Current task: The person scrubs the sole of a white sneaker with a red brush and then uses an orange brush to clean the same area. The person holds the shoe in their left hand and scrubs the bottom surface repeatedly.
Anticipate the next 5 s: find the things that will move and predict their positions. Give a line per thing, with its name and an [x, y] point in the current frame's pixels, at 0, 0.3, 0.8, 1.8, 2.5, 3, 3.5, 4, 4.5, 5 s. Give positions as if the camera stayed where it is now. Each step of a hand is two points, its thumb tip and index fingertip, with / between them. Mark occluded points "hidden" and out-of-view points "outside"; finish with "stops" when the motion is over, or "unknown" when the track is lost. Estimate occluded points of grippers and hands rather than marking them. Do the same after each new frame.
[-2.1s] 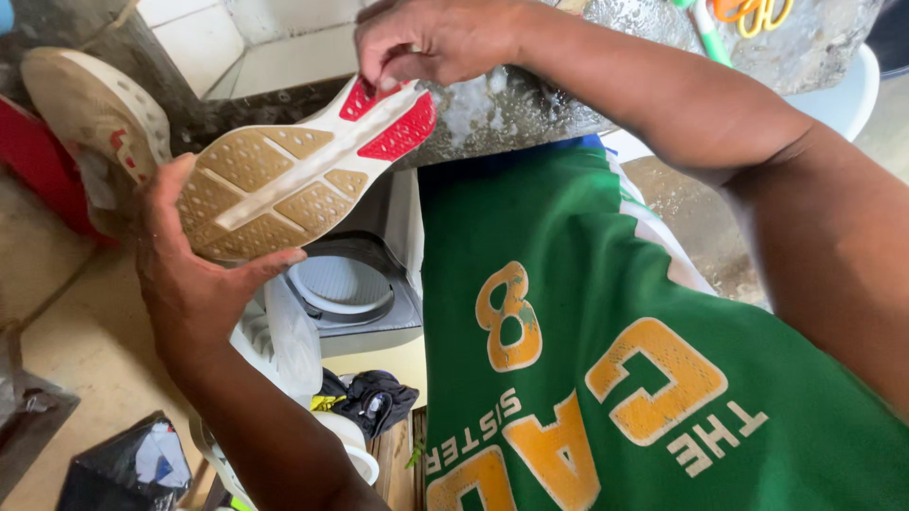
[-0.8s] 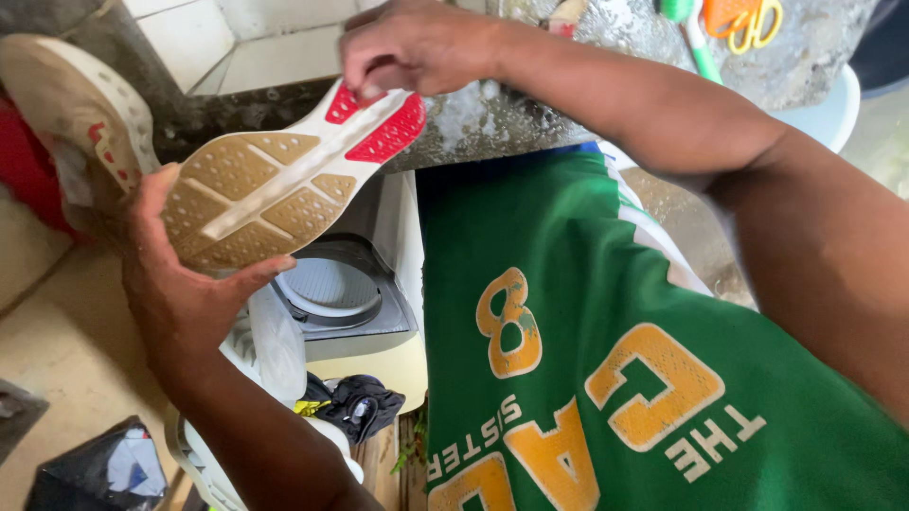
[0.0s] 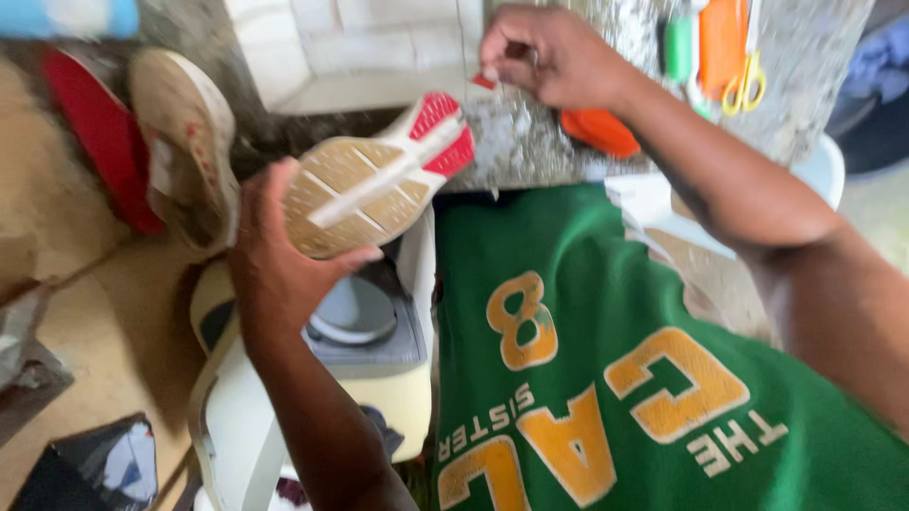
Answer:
white sneaker with tan and red sole: [374, 185] [387, 193] [399, 227] [385, 171] [384, 161] [389, 167] [388, 157] [390, 156] [397, 155] [392, 144]
small red scraper piece: [484, 81] [513, 17] hidden hidden hidden hidden hidden hidden hidden hidden
red-orange scrub brush with handle: [599, 131] [599, 131] [599, 131] [599, 131] [580, 94] [594, 102] stops
flat orange scrub brush: [721, 45] [721, 45] [721, 45] [721, 45] [721, 45] [721, 45] outside outside outside [471, 21]
left hand: [374, 252]/[286, 159] [396, 255]/[309, 161] [404, 277]/[330, 205] [401, 230]/[302, 151] [397, 230]/[306, 149] [410, 233]/[316, 159] [412, 223]/[320, 141] [408, 225]/[318, 143] [418, 221]/[322, 141] [431, 209]/[318, 133]
right hand: [498, 77]/[496, 68] [525, 4]/[536, 2] unknown

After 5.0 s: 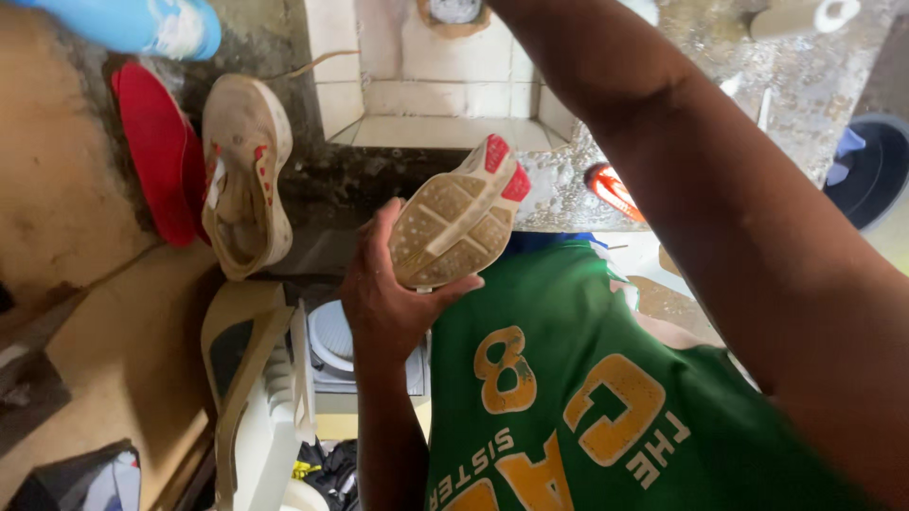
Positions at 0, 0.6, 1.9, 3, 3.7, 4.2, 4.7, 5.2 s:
white sneaker with tan and red sole: [457, 220] [472, 194] [459, 224] [454, 233] [455, 238] [470, 197] [466, 196] [443, 228]
flat orange scrub brush: [567, 113] [467, 267] [515, 217] [510, 207] [497, 221] [489, 269] [503, 277] [528, 210]
left hand: [483, 281]/[393, 203] [477, 266]/[418, 187] [485, 257]/[430, 171] [477, 255]/[420, 176] [477, 261]/[431, 179] [484, 260]/[429, 177] [474, 256]/[423, 179] [472, 270]/[412, 187]
right hand: [442, 35]/outside [462, 285]/[428, 241] [486, 263]/[448, 243] [484, 253]/[454, 233] [479, 262]/[450, 255] [483, 269]/[448, 260] [490, 280]/[454, 270] [474, 264]/[470, 161]

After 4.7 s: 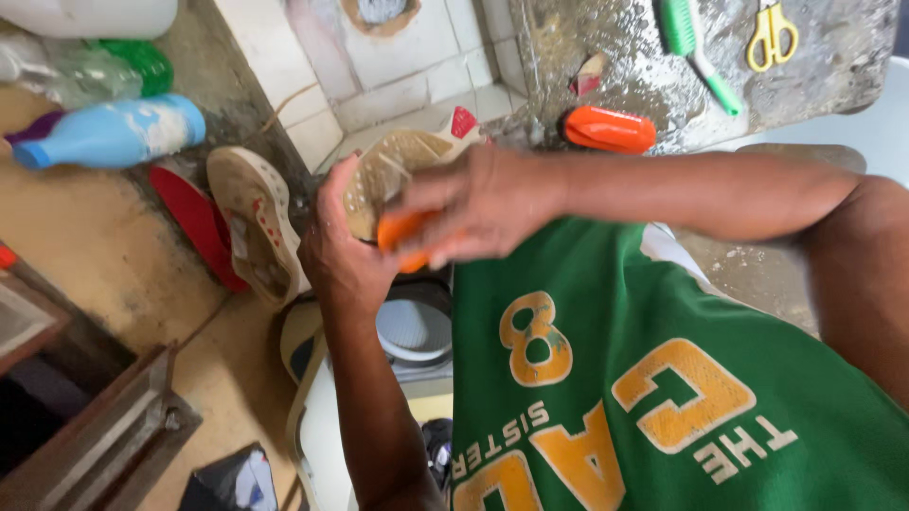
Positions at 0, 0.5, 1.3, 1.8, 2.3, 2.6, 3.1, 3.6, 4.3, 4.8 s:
white sneaker with tan and red sole: [402, 163] [395, 202] [403, 155] [400, 157] [401, 206] [398, 160] [410, 150] [405, 147] [406, 195] [410, 191]
flat orange scrub brush: [409, 238] [398, 164] [398, 218] [405, 225] [405, 173] [396, 200] [392, 237] [395, 209] [402, 153] [397, 119]
left hand: [432, 223]/[350, 158] [439, 237]/[348, 168] [421, 220]/[351, 149] [440, 221]/[356, 148] [446, 227]/[359, 150] [439, 221]/[360, 151] [444, 221]/[359, 149] [443, 210]/[363, 140] [449, 225]/[363, 145] [452, 235]/[364, 147]
right hand: [435, 244]/[393, 241] [409, 231]/[362, 126] [420, 248]/[377, 216] [424, 228]/[386, 201] [422, 227]/[382, 211] [423, 227]/[380, 215] [416, 235]/[380, 222] [421, 238]/[384, 224] [419, 202]/[376, 177] [386, 193]/[371, 74]

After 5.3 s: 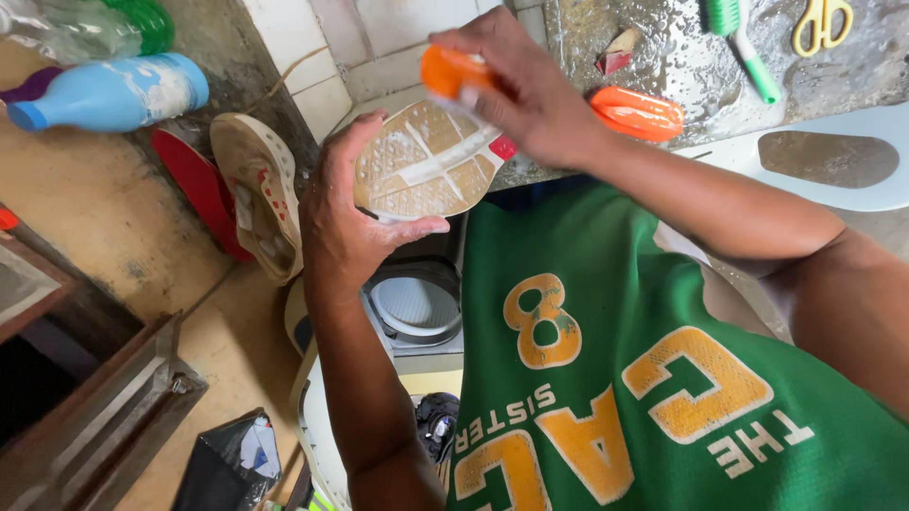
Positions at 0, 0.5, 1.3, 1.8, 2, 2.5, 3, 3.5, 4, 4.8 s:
white sneaker with tan and red sole: [430, 160] [428, 117] [416, 160] [388, 153] [394, 150] [413, 93] [389, 143] [403, 101] [400, 94] [399, 159]
flat orange scrub brush: [459, 74] [375, 188] outside [316, 4] [357, 75] [358, 197] [425, 179] [397, 174] [385, 200] [400, 79]
left hand: [448, 227]/[369, 122] [444, 203]/[368, 115] [440, 230]/[343, 145] [433, 212]/[331, 119] [424, 191]/[336, 111] [415, 177]/[350, 108] [424, 198]/[349, 112] [431, 186]/[353, 101] [423, 171]/[345, 89] [439, 194]/[341, 103]
right hand: [456, 98]/[434, 49] [422, 226]/[384, 191] outside unknown

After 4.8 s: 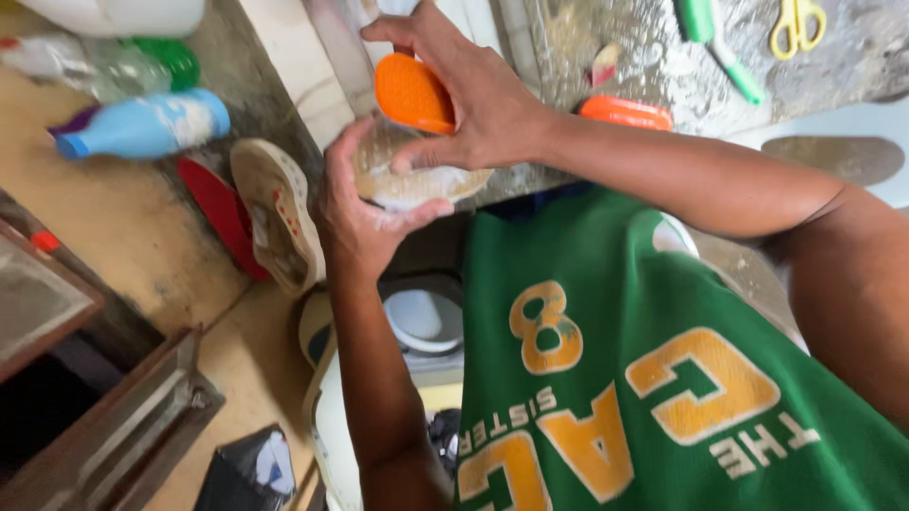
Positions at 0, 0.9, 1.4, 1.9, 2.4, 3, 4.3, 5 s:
white sneaker with tan and red sole: [415, 168] [416, 167] [419, 117] [399, 163] [428, 133] [433, 117] [409, 102] [433, 102]
flat orange scrub brush: [415, 94] [398, 104] [366, 185] [445, 191] [426, 180] [395, 205] [364, 193] [385, 184]
left hand: [452, 200]/[361, 118] [442, 209]/[356, 125] [430, 194]/[351, 121] [439, 212]/[361, 132] [463, 202]/[394, 120] [452, 192]/[385, 122] [436, 186]/[362, 113] [458, 187]/[386, 111]
right hand: [401, 160]/[372, 41] [392, 138]/[377, 77] [389, 208]/[351, 151] [425, 225]/[387, 193] [452, 217]/[415, 196] [440, 230]/[402, 211] [420, 217]/[378, 198] [433, 212]/[391, 190]

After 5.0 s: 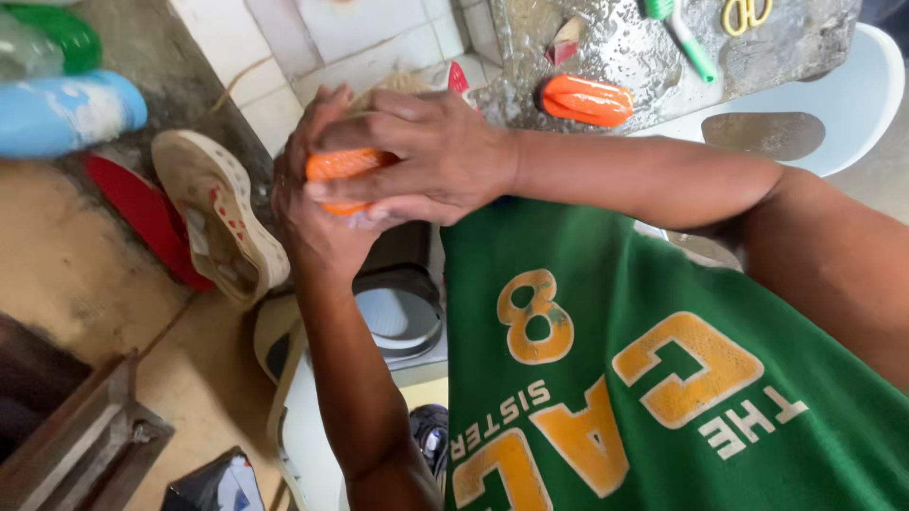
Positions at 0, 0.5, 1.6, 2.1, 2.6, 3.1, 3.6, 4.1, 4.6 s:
white sneaker with tan and red sole: [398, 89] [393, 146] [366, 160] [354, 136] [354, 159] [349, 180] [337, 172] [331, 139] [337, 171]
flat orange scrub brush: [349, 179] [429, 181] [372, 105] [382, 172] [384, 77] [331, 118] [335, 118] [333, 201] [366, 125]
left hand: [426, 180]/[347, 99] [431, 206]/[352, 116] [426, 204]/[322, 110] [414, 200]/[315, 111] [390, 218]/[293, 120] [397, 214]/[302, 125] [384, 217]/[289, 115] [370, 205]/[281, 109] [383, 213]/[284, 114]
right hand: [402, 208]/[356, 186] [419, 216]/[382, 196] [365, 204]/[324, 48] [393, 188]/[347, 136] [372, 155]/[365, 26] [323, 183]/[298, 65] [335, 197]/[299, 66] [355, 227]/[304, 194] [364, 156]/[329, 88]

